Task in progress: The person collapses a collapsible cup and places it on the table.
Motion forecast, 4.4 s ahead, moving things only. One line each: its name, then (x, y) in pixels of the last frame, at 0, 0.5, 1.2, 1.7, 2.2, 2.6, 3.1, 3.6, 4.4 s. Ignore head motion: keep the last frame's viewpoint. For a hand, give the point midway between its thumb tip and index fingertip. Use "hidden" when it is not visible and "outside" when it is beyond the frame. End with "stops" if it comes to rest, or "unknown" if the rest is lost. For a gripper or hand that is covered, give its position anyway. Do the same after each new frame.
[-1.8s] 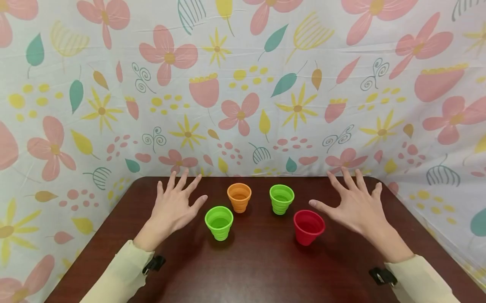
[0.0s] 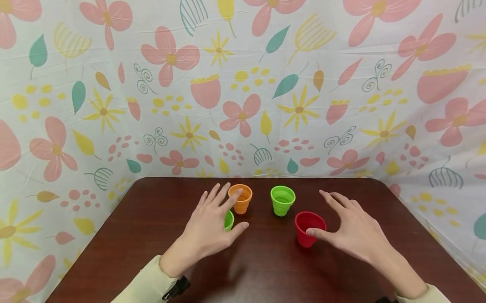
red collapsible cup: (309, 229) (309, 229) (309, 229) (309, 229) (305, 229) (303, 230) (302, 230) (299, 229) (293, 229)
left hand: (253, 207) (278, 219) (295, 226) (298, 227) (303, 226) (305, 228) (304, 226) (302, 226) (297, 224)
right hand: (323, 209) (320, 219) (322, 224) (322, 224) (317, 225) (315, 226) (315, 225) (313, 226) (306, 225)

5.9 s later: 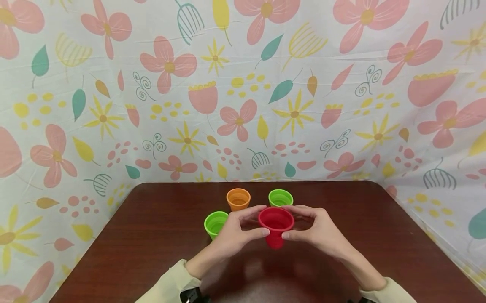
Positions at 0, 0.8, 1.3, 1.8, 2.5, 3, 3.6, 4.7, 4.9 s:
red collapsible cup: (276, 227) (269, 230) (270, 231) (269, 233) (268, 233) (267, 231) (267, 231) (265, 233) (265, 234)
left hand: (277, 217) (269, 216) (268, 218) (267, 219) (266, 218) (264, 218) (264, 221) stops

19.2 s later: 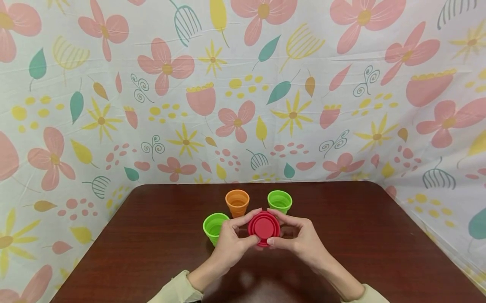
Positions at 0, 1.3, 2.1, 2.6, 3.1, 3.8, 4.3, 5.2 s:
right hand: (274, 226) (278, 226) (280, 227) (282, 227) (285, 230) (281, 228) stops

